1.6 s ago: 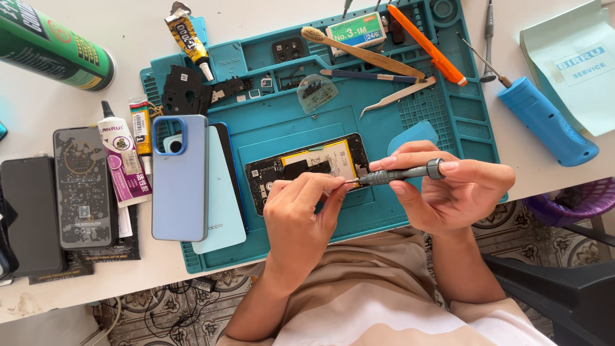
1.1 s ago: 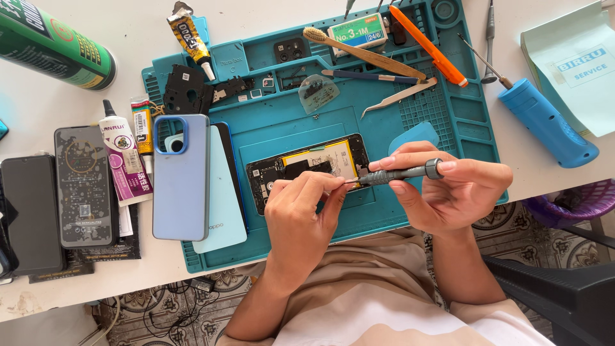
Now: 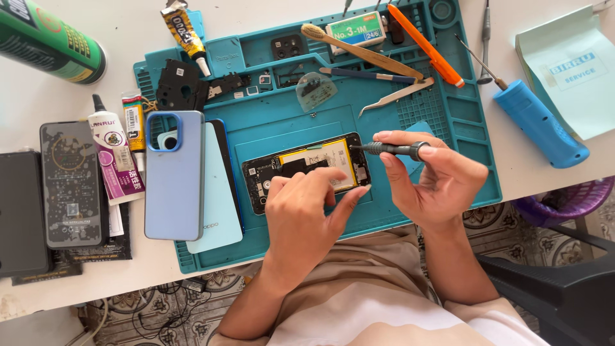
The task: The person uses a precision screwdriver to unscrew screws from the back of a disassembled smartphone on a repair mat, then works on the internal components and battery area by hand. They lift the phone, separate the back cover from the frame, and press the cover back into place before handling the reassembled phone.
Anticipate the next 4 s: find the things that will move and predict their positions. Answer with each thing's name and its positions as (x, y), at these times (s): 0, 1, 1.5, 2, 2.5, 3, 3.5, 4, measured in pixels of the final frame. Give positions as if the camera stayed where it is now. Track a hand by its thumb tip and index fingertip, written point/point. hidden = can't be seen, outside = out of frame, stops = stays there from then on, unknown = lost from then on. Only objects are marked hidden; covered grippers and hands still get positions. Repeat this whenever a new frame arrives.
dark grey precision screwdriver: (392, 149) (373, 146) (367, 134) (369, 135) (372, 132) (374, 141) (378, 138) (380, 145)
left hand: (365, 190)/(342, 178) (357, 197)/(335, 186) (361, 203)/(345, 190) (356, 203)/(348, 200) (348, 211)/(343, 199) (363, 212)/(365, 204) (367, 198)/(356, 195) (310, 184)/(313, 186)
right hand: (384, 156)/(430, 149) (365, 152)/(399, 143) (362, 159)/(385, 132) (362, 152)/(384, 129) (364, 156)/(389, 126) (370, 157)/(392, 136) (370, 157)/(399, 130) (373, 150)/(405, 138)

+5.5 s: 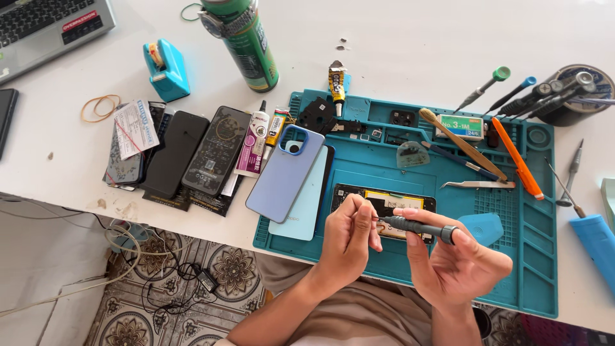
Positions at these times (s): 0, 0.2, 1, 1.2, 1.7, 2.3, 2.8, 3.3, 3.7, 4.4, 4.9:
dark grey precision screwdriver: (416, 227) (416, 225) (369, 186) (372, 182) (367, 175) (360, 183) (364, 178) (376, 180) (376, 184) (375, 178) (370, 177)
left hand: (368, 207)/(372, 222) (368, 210)/(375, 212) (312, 215)/(322, 217) (310, 215)/(319, 216) (309, 214)/(318, 215) (311, 213)/(320, 217) (319, 212)/(321, 213) (353, 214)/(347, 206) (355, 215)/(344, 212) (363, 221)/(343, 207) (361, 222)/(338, 210)
right hand: (410, 235)/(461, 230) (412, 234)/(461, 227) (365, 195)/(379, 174) (367, 193)/(379, 172) (364, 188)/(375, 164) (358, 196)/(364, 175) (363, 190)/(374, 165) (376, 192)/(396, 161) (376, 196)/(397, 166) (373, 187)/(389, 163) (368, 186)/(382, 164)

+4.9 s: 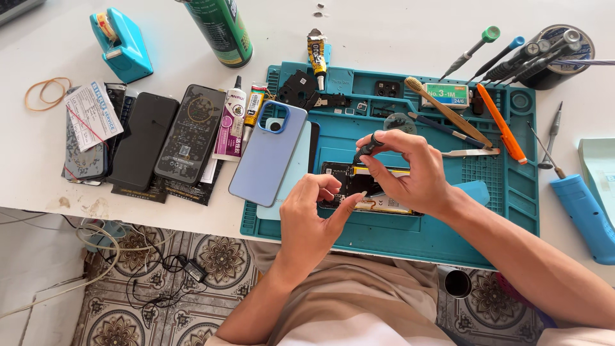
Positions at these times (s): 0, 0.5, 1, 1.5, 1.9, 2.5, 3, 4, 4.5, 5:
dark grey precision screwdriver: (367, 149) (363, 151) (358, 152) (355, 150) (353, 156) (354, 158) (410, 112) (375, 171) (385, 164) (388, 164)
left hand: (361, 197)/(336, 186) (359, 195)/(336, 187) (360, 193)/(337, 187) (361, 193)/(338, 186) (363, 195)/(340, 188) (363, 195)/(340, 190) (363, 198)/(342, 194) (381, 226)/(367, 214) (377, 225)/(371, 217) (382, 232)/(366, 221)
right hand: (365, 159)/(381, 134) (361, 165)/(373, 139) (361, 167)/(362, 140) (357, 168)/(359, 141) (362, 174)/(355, 150) (361, 169)/(360, 147) (412, 124)/(425, 93) (381, 183)/(379, 147) (390, 176)/(391, 139) (393, 178)/(394, 139)

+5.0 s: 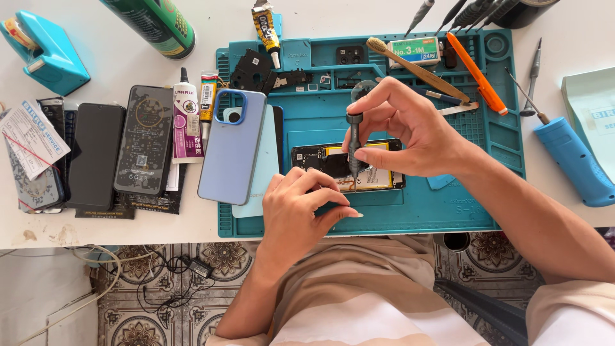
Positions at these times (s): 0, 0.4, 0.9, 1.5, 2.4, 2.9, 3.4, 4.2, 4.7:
dark grey precision screwdriver: (354, 142) (355, 145) (356, 146) (358, 154) (358, 153) (360, 154) (356, 154) (330, 172) (325, 172)
left hand: (359, 214)/(341, 205) (358, 208)/(343, 199) (359, 206)/(346, 198) (351, 200)/(336, 192) (349, 196)/(330, 188) (339, 190)/(331, 181) (339, 189)/(329, 181) (252, 226)/(284, 164) (253, 217)/(287, 166)
right hand: (361, 156)/(354, 113) (363, 158)/(357, 115) (363, 156)/(360, 114) (366, 172)/(370, 132) (365, 170)/(374, 128) (366, 170)/(377, 127) (361, 171)/(372, 132) (336, 183)/(334, 159) (331, 186)/(324, 164)

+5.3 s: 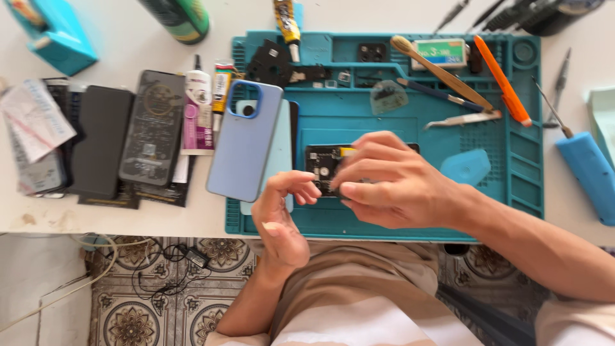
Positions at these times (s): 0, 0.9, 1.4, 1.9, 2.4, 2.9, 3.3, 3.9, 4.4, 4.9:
dark grey precision screwdriver: (344, 189) (341, 187) (346, 186) (349, 198) (392, 137) (426, 104) (398, 188) (389, 193) (390, 184) (321, 144)
left hand: (268, 224)/(307, 174) (323, 233)/(321, 229) (376, 231)/(355, 223) (377, 234)/(354, 218) (374, 217)/(368, 212) (339, 184)/(333, 187) (313, 183)/(323, 189) (315, 182)/(324, 190) (306, 189)/(319, 177) (290, 234)/(295, 230)
right hand: (342, 212)/(339, 189) (344, 205)/(337, 180) (355, 204)/(344, 181) (358, 215)/(355, 193) (387, 154)/(421, 120) (418, 114)/(476, 81) (392, 197)/(446, 165) (382, 206)/(435, 181) (387, 194)/(441, 162) (327, 154)/(331, 136)

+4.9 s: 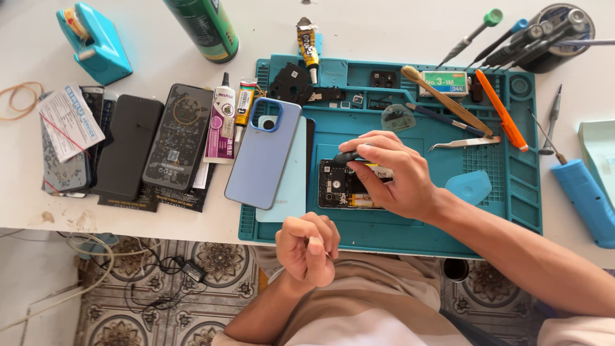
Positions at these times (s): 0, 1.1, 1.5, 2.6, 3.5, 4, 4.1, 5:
dark grey precision screwdriver: (348, 157) (333, 165) (337, 158) (354, 151) (388, 193) (378, 200) (378, 200) (345, 193)
left hand: (314, 239)/(317, 237) (376, 245)/(374, 226) (376, 231)/(376, 222) (339, 205)/(338, 204) (313, 198)/(324, 200) (314, 196)/(324, 200) (315, 196)/(324, 201) (282, 217)/(287, 206)
right hand: (350, 167)/(360, 149) (338, 178)/(328, 156) (344, 178)/(331, 157) (352, 162)/(369, 136) (386, 205)/(439, 176) (375, 210)/(421, 182) (374, 210)/(420, 182) (347, 203)/(345, 182)

